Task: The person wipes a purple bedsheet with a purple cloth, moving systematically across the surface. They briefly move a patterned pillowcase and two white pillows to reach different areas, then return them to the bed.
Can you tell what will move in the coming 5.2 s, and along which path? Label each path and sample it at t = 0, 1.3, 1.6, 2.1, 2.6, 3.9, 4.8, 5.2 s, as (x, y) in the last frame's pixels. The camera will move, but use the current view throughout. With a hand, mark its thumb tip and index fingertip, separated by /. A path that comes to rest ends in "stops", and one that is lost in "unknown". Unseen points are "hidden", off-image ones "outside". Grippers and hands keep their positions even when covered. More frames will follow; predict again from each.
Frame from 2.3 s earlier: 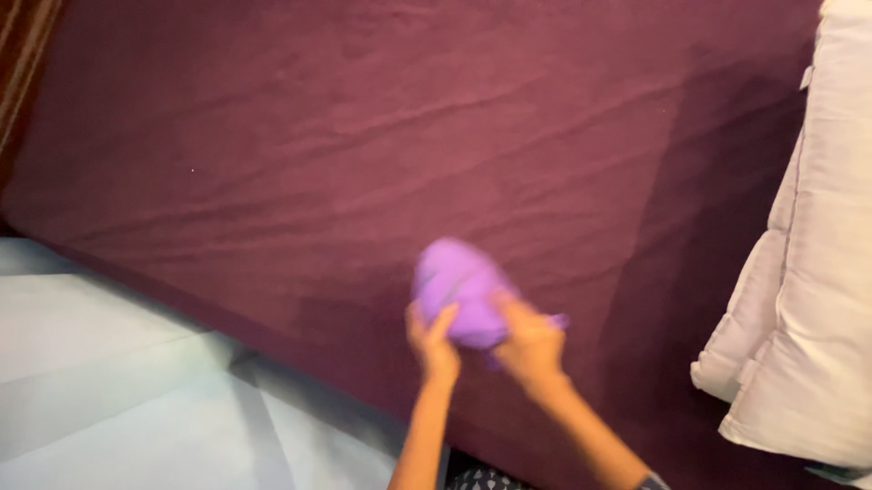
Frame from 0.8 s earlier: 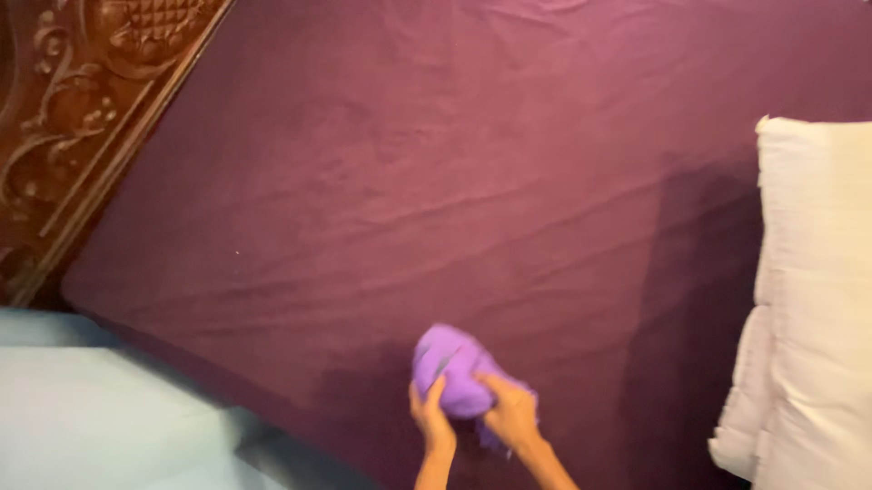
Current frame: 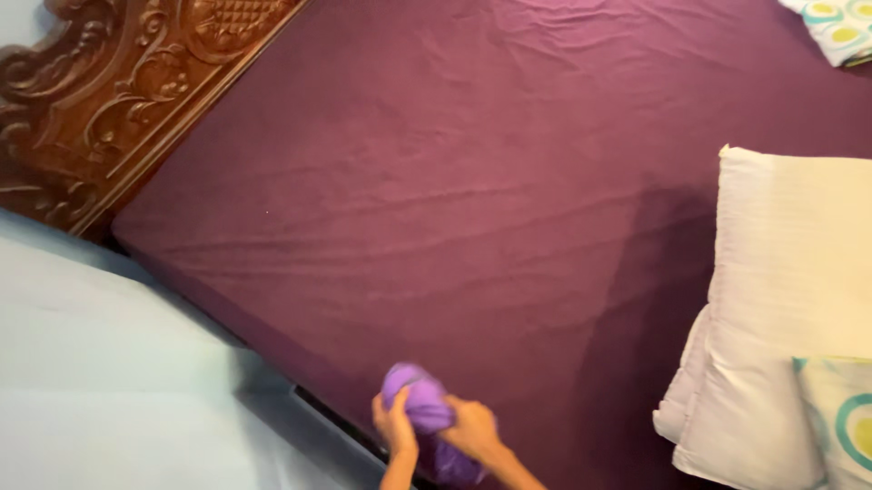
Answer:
purple fringed cloth: (420, 403) (690, 189) (572, 137) (653, 72) (501, 108) (543, 109) (514, 200) (487, 258)
left hand: (404, 387)/(397, 383) (685, 188)/(675, 188) (553, 142)/(544, 144) (628, 86)/(622, 86) (499, 101)/(492, 96) (537, 122)/(530, 118) (511, 212)/(507, 206) (475, 289)/(476, 286)
right hand: (445, 430)/(445, 399) (690, 210)/(712, 190) (570, 157)/(582, 141) (652, 107)/(664, 79) (521, 126)/(526, 115) (574, 130)/(576, 107) (552, 209)/(538, 187) (509, 283)/(502, 260)

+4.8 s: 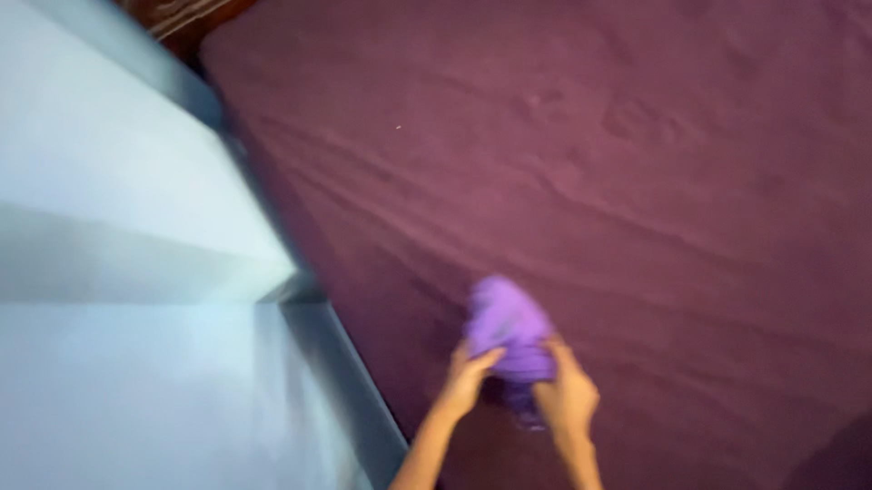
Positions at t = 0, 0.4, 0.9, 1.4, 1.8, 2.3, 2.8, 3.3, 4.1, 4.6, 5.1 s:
purple fringed cloth: (510, 333) (451, 346) (500, 386) (482, 375) (324, 415) (598, 427) (481, 314) (368, 350) (483, 364) (366, 362) (486, 363)
left hand: (498, 350)/(499, 330) (420, 372)/(423, 366) (480, 392)/(485, 367) (443, 379)/(442, 368) (310, 390)/(322, 375) (583, 410)/(585, 391) (441, 304)/(444, 295) (341, 340)/(352, 314) (456, 351)/(466, 328) (326, 345)/(333, 344) (453, 350)/(461, 338)
right hand: (544, 375)/(544, 342) (457, 388)/(464, 358) (505, 441)/(522, 414) (484, 411)/(490, 382) (338, 453)/(352, 414) (586, 475)/(615, 462) (474, 363)/(484, 339) (392, 388)/(396, 363) (513, 413)/(521, 381) (363, 404)/(365, 375) (482, 425)/(497, 396)

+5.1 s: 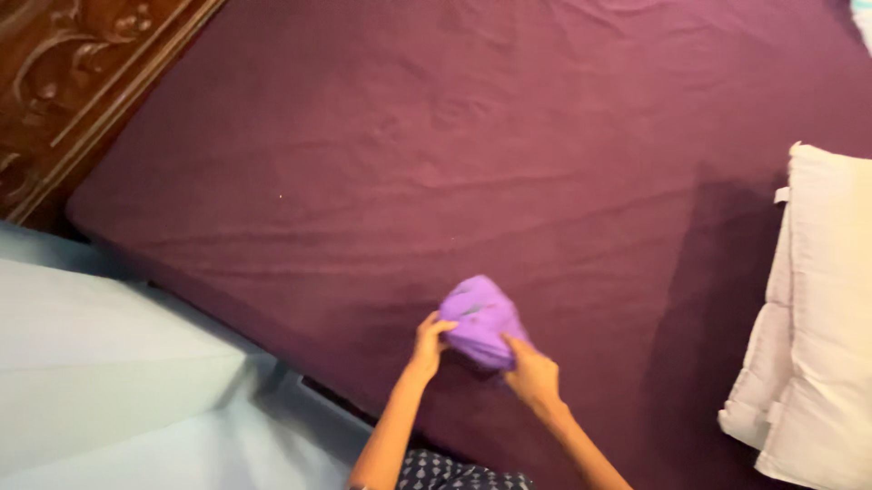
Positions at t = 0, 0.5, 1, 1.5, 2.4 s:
purple fringed cloth: (481, 321) (495, 358) (564, 360) (507, 346) (664, 255)
left hand: (449, 326)/(452, 315) (453, 362)/(459, 367) (553, 365)/(560, 367) (445, 394)/(450, 388) (649, 273)/(643, 248)
right hand: (505, 372)/(503, 340) (484, 392)/(497, 355) (569, 383)/(604, 366) (489, 359)/(499, 337) (641, 282)/(674, 266)

